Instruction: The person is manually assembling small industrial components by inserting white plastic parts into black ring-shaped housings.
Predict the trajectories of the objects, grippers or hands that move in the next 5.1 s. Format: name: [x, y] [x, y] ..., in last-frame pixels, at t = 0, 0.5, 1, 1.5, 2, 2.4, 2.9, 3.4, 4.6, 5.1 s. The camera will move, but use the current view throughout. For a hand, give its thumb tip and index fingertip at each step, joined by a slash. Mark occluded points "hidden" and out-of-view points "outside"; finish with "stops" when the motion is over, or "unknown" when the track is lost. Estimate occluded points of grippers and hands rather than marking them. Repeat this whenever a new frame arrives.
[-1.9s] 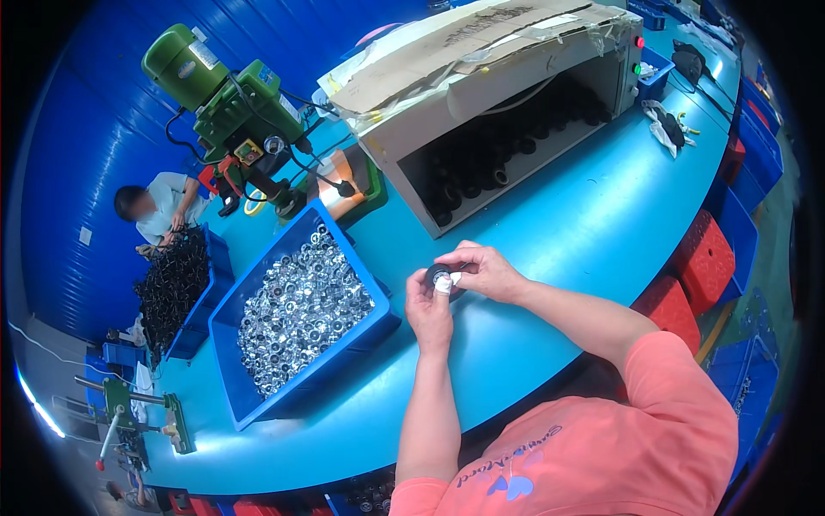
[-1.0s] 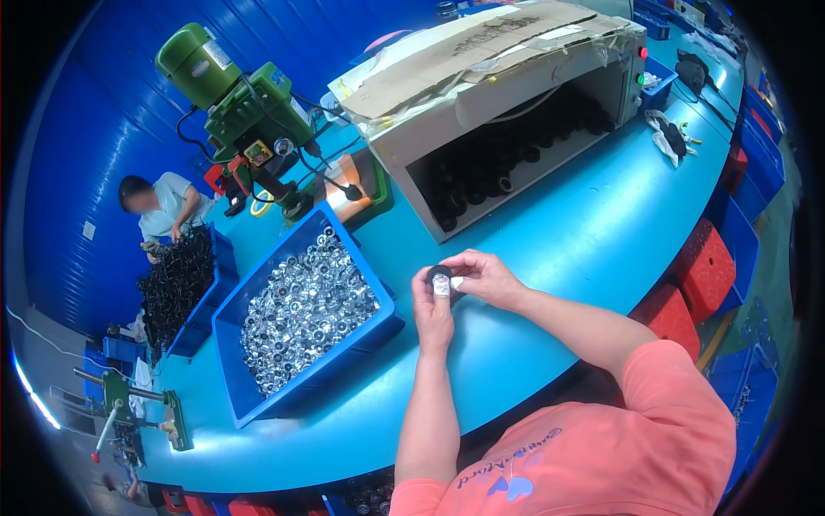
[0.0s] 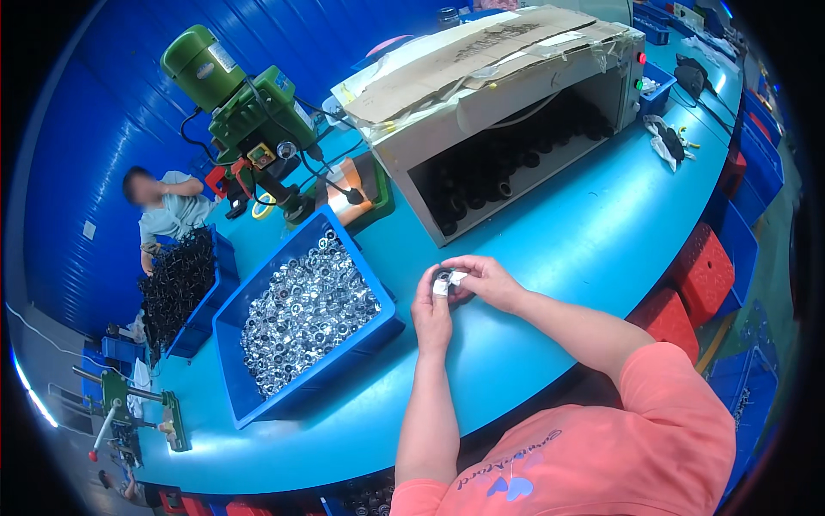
left hand: [441, 283]/[438, 266] [462, 290]/[441, 266] [462, 292]/[442, 269] [455, 286]/[444, 266] [448, 284]/[439, 268] [461, 293]/[444, 267] [458, 290]/[440, 265] [457, 289]/[445, 266] [468, 292]/[447, 265] [458, 291]/[446, 267]

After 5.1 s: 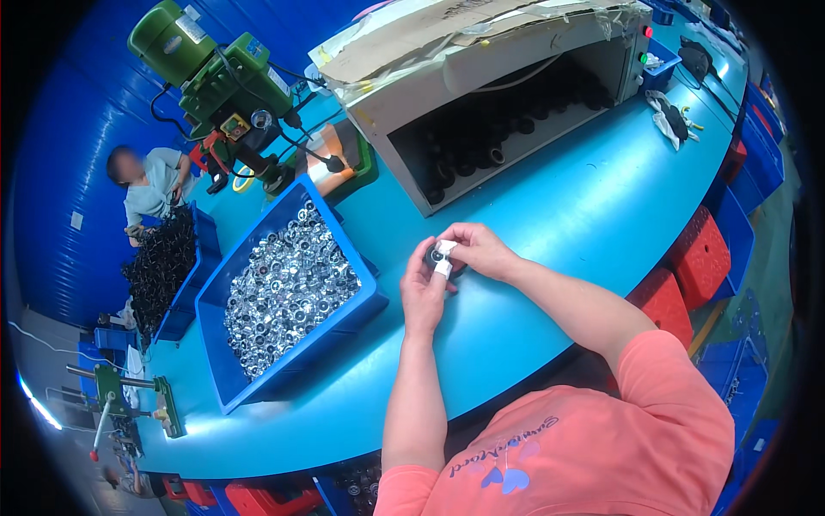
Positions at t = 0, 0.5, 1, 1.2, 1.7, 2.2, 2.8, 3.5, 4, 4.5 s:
black wheel with chrome hub: [437, 257] [439, 256] [438, 260] [431, 265] [440, 263] [435, 266] [409, 395] [403, 424] [381, 452] hidden
left hand: [445, 264]/[432, 239] [452, 267]/[432, 237] [440, 264]/[434, 244] [438, 264]/[430, 245] [454, 273]/[436, 246] [453, 275]/[430, 254] [383, 403]/[410, 377] [380, 434]/[397, 408] [364, 453]/[381, 433] [276, 469]/[267, 460]
right hand: [440, 248]/[436, 247] [442, 245]/[438, 246] [440, 252]/[435, 250] [438, 249]/[433, 250] [443, 239]/[439, 249] [452, 231]/[444, 243] [448, 238]/[440, 246] [442, 244]/[440, 250] [445, 243]/[444, 248] [342, 297]/[329, 285]

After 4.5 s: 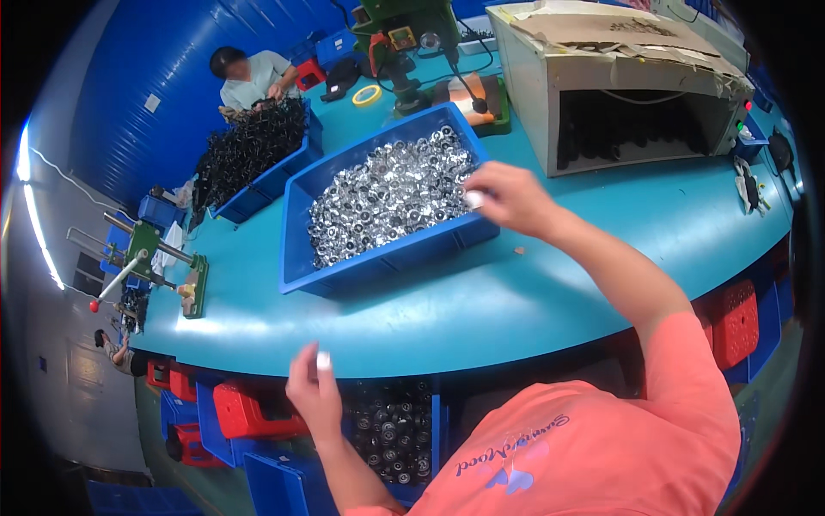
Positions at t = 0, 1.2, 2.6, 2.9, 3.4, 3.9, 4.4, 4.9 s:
handful of chrome hubs: hidden hidden hidden [401, 200] [410, 184] [516, 159] [546, 216] [550, 211]
left hand: [324, 356]/[317, 344] [375, 180]/[359, 182] [372, 195]/[351, 194] [394, 182]/[380, 187] [394, 160]/[388, 177] [502, 126]/[489, 140] [538, 187]/[522, 198] [539, 211]/[513, 186]
right hand: [478, 202]/[470, 188] [420, 224]/[397, 169] [438, 217]/[422, 167] [432, 229]/[411, 165] [424, 216]/[400, 156] [528, 201]/[509, 123] [554, 246]/[539, 184] [564, 241]/[549, 181]

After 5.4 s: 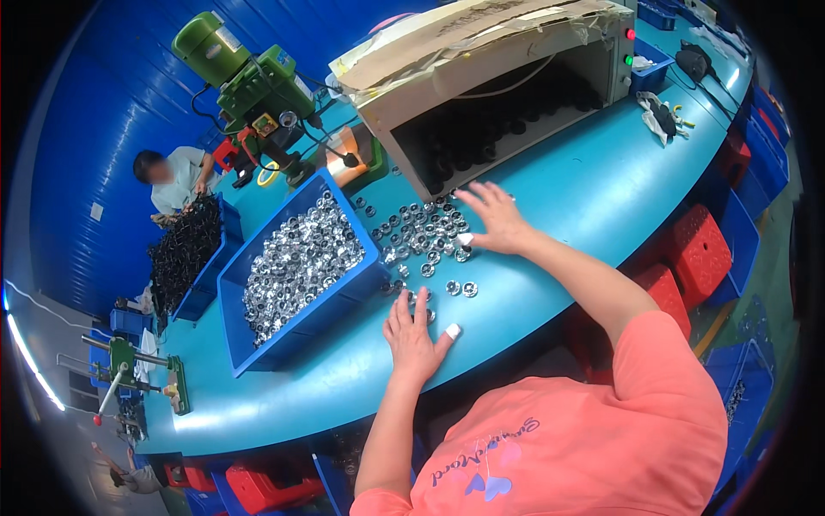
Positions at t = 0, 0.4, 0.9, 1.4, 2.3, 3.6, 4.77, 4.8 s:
handful of chrome hubs: [423, 239] [418, 244] [413, 251] [416, 247] [418, 238] [403, 221] stops
left hand: [445, 325]/[419, 288] [466, 307]/[460, 283] [457, 297]/[454, 282] [455, 295]/[450, 284] [449, 293]/[449, 284] [513, 303]/[518, 286] [527, 279]/[527, 272] [526, 277]/[527, 271]
right hand: [464, 245]/[456, 199] [450, 225]/[447, 198] [385, 214]/[379, 194] [376, 203]/[386, 196] [435, 239]/[432, 216] [436, 105]/[438, 93] [410, 126]/[413, 114] [413, 132]/[416, 121]

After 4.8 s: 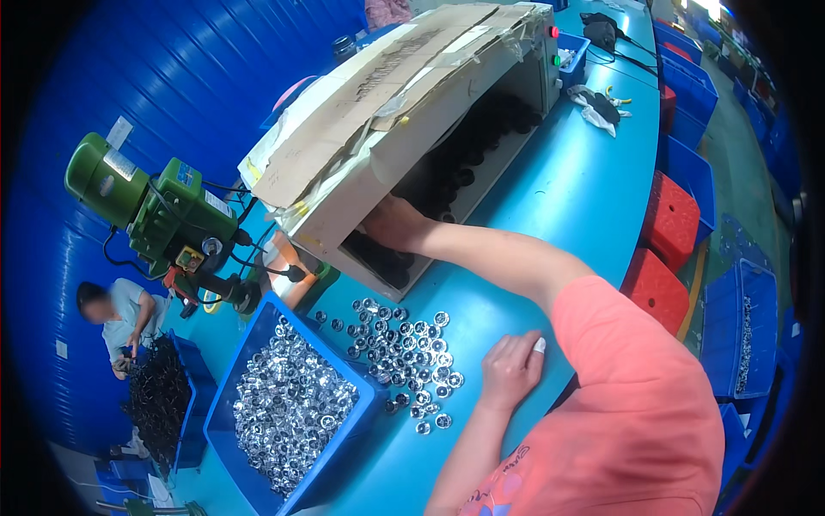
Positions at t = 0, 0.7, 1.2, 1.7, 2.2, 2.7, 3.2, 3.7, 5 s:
black rubber ring: hidden hidden [419, 311] [422, 342] [423, 341] [400, 361] [401, 362] [401, 359] [411, 350]
small chrome hub: hidden hidden hidden hidden hidden [440, 319] [441, 319] [436, 317] [420, 346]
left hand: [537, 345]/[536, 339] [526, 338]/[526, 332] [460, 343]/[439, 330] [434, 349]/[407, 341] [438, 347]/[409, 336] [376, 370]/[404, 343] [378, 368]/[407, 344] [377, 368]/[404, 342] [397, 363]/[408, 341]
right hand: [356, 223]/[354, 207] [368, 235]/[360, 224] [413, 305]/[401, 310] [423, 324]/[403, 337] [423, 327]/[406, 338] [437, 329]/[415, 313] [444, 329]/[426, 316] [440, 331]/[429, 312] [431, 352]/[411, 340]

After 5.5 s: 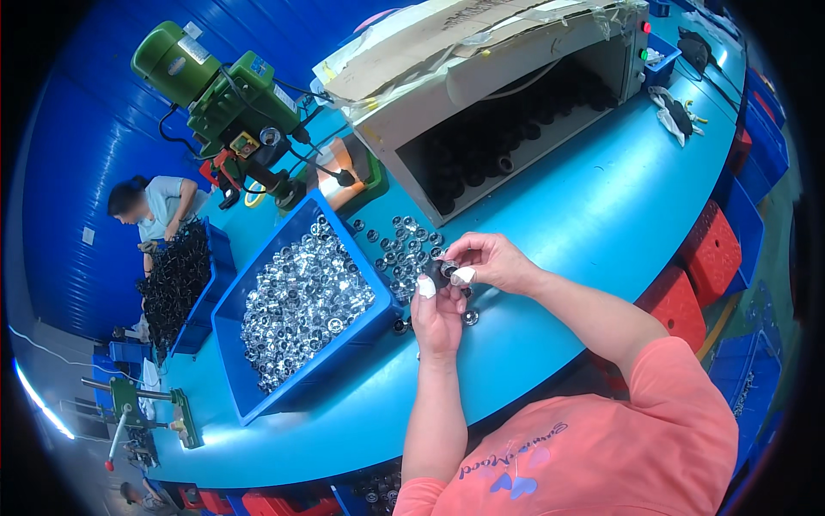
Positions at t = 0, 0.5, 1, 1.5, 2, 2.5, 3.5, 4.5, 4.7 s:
small chrome hub: [449, 270] [447, 271] [452, 271] [453, 271] [464, 240] [461, 245] stops
left hand: [419, 279]/[440, 263] [423, 278]/[435, 258] [421, 280]/[442, 262] [419, 281]/[439, 261] [459, 280]/[429, 268] [454, 279]/[424, 270] [455, 283]/[426, 275] [452, 291]/[425, 273] [451, 292]/[424, 272]
right hand: [456, 277]/[446, 261] [456, 282]/[441, 263] [456, 282]/[451, 265] [455, 283]/[452, 264] [461, 252]/[462, 234] [457, 256]/[458, 238] [456, 261]/[456, 242] stops

